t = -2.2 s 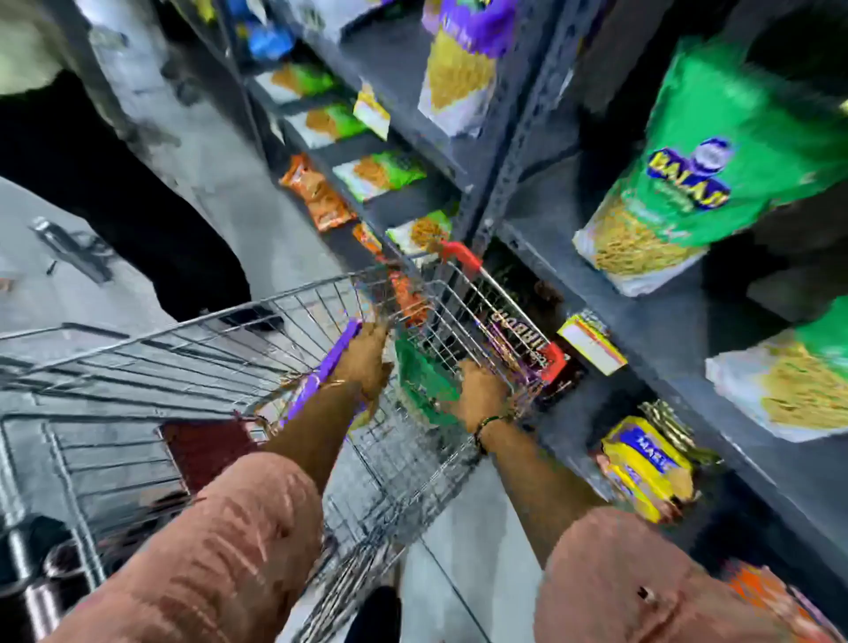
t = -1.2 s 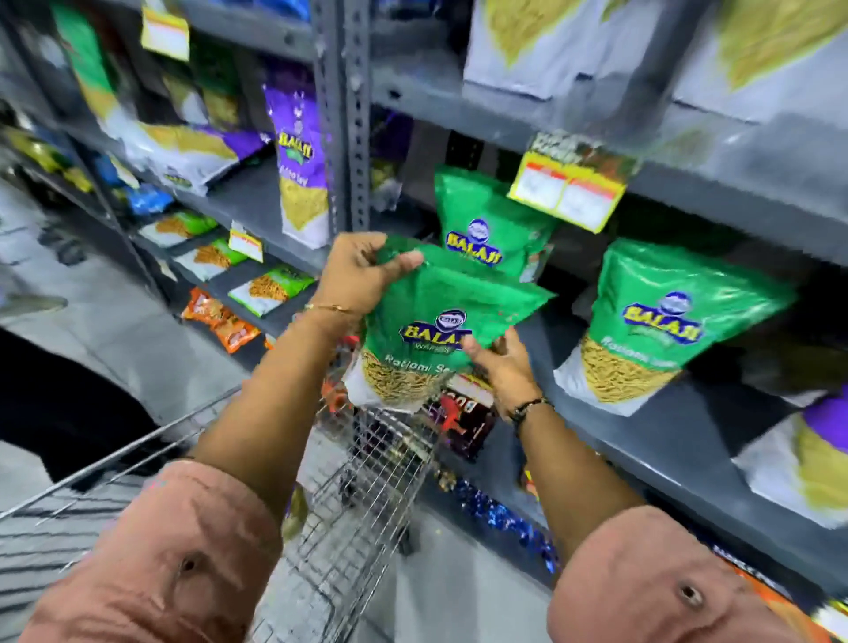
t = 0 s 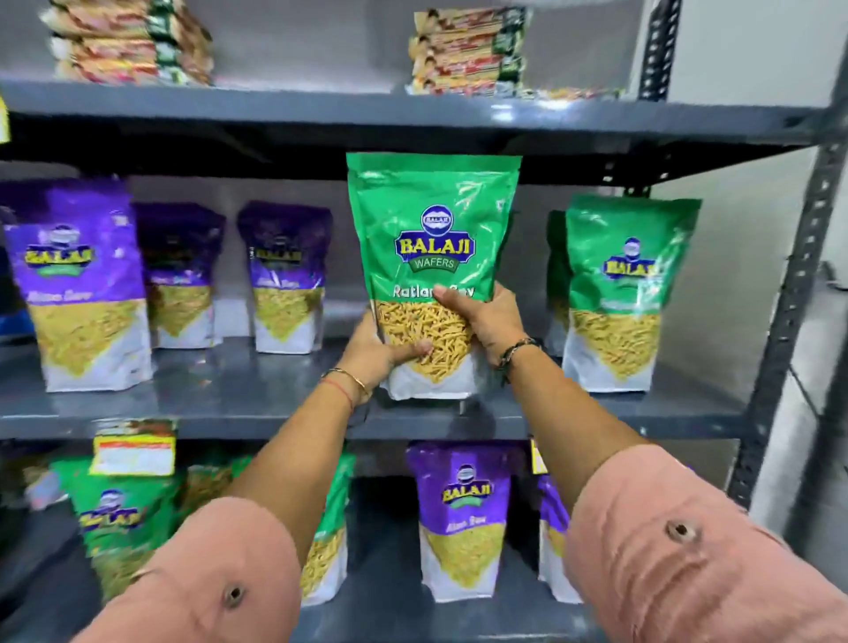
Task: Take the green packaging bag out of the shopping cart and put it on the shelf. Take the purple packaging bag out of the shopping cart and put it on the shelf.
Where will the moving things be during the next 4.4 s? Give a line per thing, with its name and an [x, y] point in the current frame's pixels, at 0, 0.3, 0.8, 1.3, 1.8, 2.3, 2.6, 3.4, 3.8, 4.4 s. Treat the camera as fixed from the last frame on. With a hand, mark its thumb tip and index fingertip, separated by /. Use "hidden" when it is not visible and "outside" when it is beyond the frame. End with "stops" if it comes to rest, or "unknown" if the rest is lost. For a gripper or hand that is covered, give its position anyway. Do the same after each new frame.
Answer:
green Balaji Ratlami Sev bag: [433, 274] [481, 295] [477, 293] [472, 292] [475, 292] [466, 292] stops
left hand: [428, 351]/[407, 311] [473, 356]/[454, 326] [479, 367]/[448, 328] [481, 372]/[445, 333] [473, 377]/[441, 340] [399, 332]/[353, 306] [212, 386]/[175, 365] outside outside outside
right hand: [430, 296]/[448, 284] [476, 318]/[500, 309] [478, 366]/[500, 343] [474, 368]/[499, 344] [476, 376]/[504, 347] [429, 302]/[463, 272] [231, 376]/[257, 347] outside outside outside

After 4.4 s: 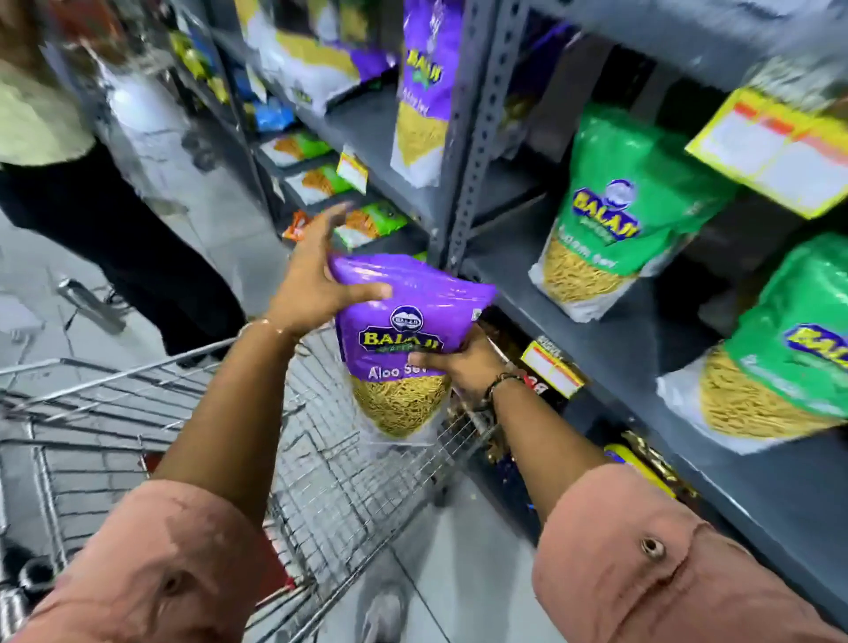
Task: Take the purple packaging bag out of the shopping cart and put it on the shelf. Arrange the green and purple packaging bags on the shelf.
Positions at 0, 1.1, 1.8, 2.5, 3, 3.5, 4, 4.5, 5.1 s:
purple Balaji Aloo Sev bag: [401, 345] outside outside outside outside outside outside outside outside
left hand: [397, 299]/[360, 219] outside outside outside unknown

